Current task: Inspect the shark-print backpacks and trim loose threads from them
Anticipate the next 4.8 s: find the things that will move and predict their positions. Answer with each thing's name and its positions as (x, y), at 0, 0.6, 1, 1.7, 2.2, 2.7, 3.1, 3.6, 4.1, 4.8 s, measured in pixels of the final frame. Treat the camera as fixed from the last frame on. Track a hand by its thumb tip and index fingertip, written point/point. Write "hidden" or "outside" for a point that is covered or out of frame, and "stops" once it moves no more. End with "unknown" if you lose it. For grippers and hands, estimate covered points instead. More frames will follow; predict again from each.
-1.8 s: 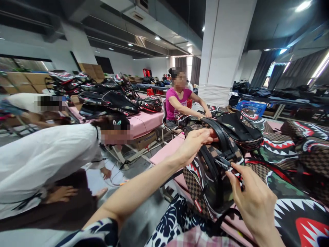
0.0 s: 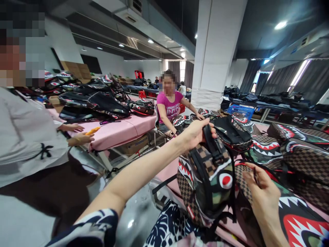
checkered camo shark-print backpack: (206, 178) (206, 173) (203, 176) (198, 183) (205, 177) (206, 166) (204, 172) (201, 173) (198, 168) (196, 169)
small black thread snips: (256, 176) (215, 177) (225, 180) (225, 188) (253, 159) (247, 171) (241, 168) (226, 137) (208, 133) (208, 135)
left hand: (207, 119)/(212, 124) (227, 129)/(229, 140) (231, 131)/(228, 141) (227, 134)/(226, 146) (214, 134)/(205, 143) (228, 175)/(226, 156) (230, 188)/(225, 171) (228, 200)/(227, 184) (222, 191)/(223, 178) (222, 191)/(224, 177)
right hand: (245, 172)/(247, 166) (211, 171)/(209, 162) (225, 173)/(222, 169) (225, 181)/(221, 181) (250, 158)/(248, 156) (246, 167)/(242, 166) (243, 167)/(239, 162) (217, 138)/(217, 138) (202, 133)/(205, 136) (201, 138)/(205, 142)

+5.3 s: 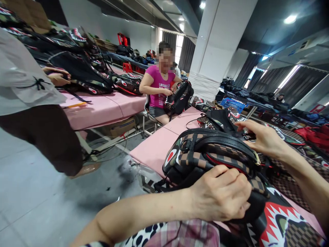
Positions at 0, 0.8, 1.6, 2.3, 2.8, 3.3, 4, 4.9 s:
small black thread snips: (247, 134) (234, 133) (227, 131) (229, 131) (228, 131) (229, 131) (231, 131) hidden
left hand: (250, 204)/(249, 185) (249, 203)/(249, 185) (247, 203)/(249, 186) (249, 204)/(250, 187) (248, 203)/(249, 186) (247, 203)/(249, 187) (248, 204)/(250, 187) (248, 207)/(251, 192)
right hand: (238, 139)/(236, 129) (234, 135)/(230, 131) (226, 131)/(222, 133) (231, 131)/(226, 131) (230, 131)/(224, 131) (230, 128)/(225, 129) (233, 132)/(227, 129) unknown

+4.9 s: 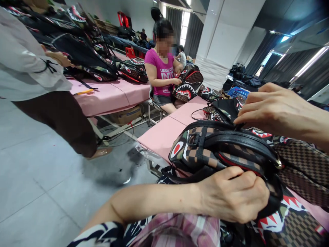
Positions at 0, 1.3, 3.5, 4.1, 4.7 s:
checkered camo shark-print backpack: (225, 166) (223, 161) (202, 138) (226, 163) (230, 171)
small black thread snips: hidden (271, 124) hidden (271, 127) (268, 130)
left hand: (260, 206)/(263, 191) (257, 179)/(248, 143) (235, 120)/(228, 121) (237, 114)/(222, 123) (247, 190)/(229, 169)

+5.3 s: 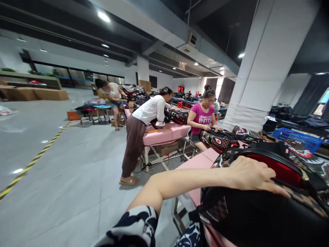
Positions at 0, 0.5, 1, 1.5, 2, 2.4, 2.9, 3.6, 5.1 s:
checkered camo shark-print backpack: (262, 199) (254, 203) (263, 216) (267, 216) outside outside outside outside outside
small black thread snips: (322, 202) (324, 219) outside outside outside outside outside outside (218, 219)
left hand: (293, 201)/(265, 185) (228, 147)/(229, 155) (267, 202)/(268, 202) (266, 215)/(265, 215) (253, 205)/(261, 213) (222, 229)/(230, 246) (221, 228)/outside (219, 224)/(219, 240) (211, 213)/(212, 229)
right hand: (229, 155)/(226, 152) (291, 201)/(286, 192) (311, 222)/(312, 220) (317, 234)/(307, 224) unknown

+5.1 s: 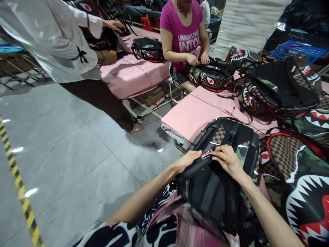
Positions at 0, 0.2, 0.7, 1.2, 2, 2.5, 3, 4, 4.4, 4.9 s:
small black thread snips: (210, 154) (210, 154) (209, 155) (220, 151) (217, 150) (211, 151) (217, 144) (227, 163) (224, 152) (221, 151)
left hand: (202, 151)/(204, 160) (202, 152)/(204, 161) (203, 152)/(205, 161) (206, 164)/(206, 160) (204, 164)/(203, 161) (203, 164)/(203, 161) (208, 168)/(210, 160) (217, 171)/(221, 162) (207, 168)/(213, 162) (206, 169)/(211, 163)
right hand: (213, 157)/(211, 153) (212, 158)/(210, 154) (212, 159)/(209, 155) (224, 152)/(222, 150) (220, 150)/(217, 149) (215, 152)/(211, 150) (221, 150)/(219, 145) (231, 168)/(230, 162) (228, 153)/(225, 149) (224, 153)/(220, 149)

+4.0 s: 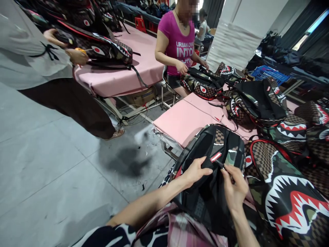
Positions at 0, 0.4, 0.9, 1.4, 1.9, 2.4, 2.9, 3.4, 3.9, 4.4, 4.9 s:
small black thread snips: (221, 165) (218, 155) (215, 154) (213, 155) (213, 155) (213, 155) (211, 157) (212, 155) (207, 157) (218, 166) (218, 166)
left hand: (213, 172)/(215, 164) (203, 171)/(208, 165) (202, 171)/(207, 165) (202, 172)/(207, 165) (203, 172)/(207, 164) (203, 172)/(208, 164) (203, 173)/(208, 165) (204, 173)/(208, 165) (204, 173)/(208, 165) (215, 171)/(215, 162) (217, 174)/(216, 166)
right hand: (224, 169)/(224, 164) (222, 156)/(218, 153) (218, 156)/(214, 153) (216, 156)/(213, 154) (217, 156)/(213, 154) (217, 156)/(213, 153) (214, 157)/(209, 155) (216, 156)/(212, 154) (211, 159)/(207, 156) (223, 173)/(223, 166) (224, 171)/(222, 166)

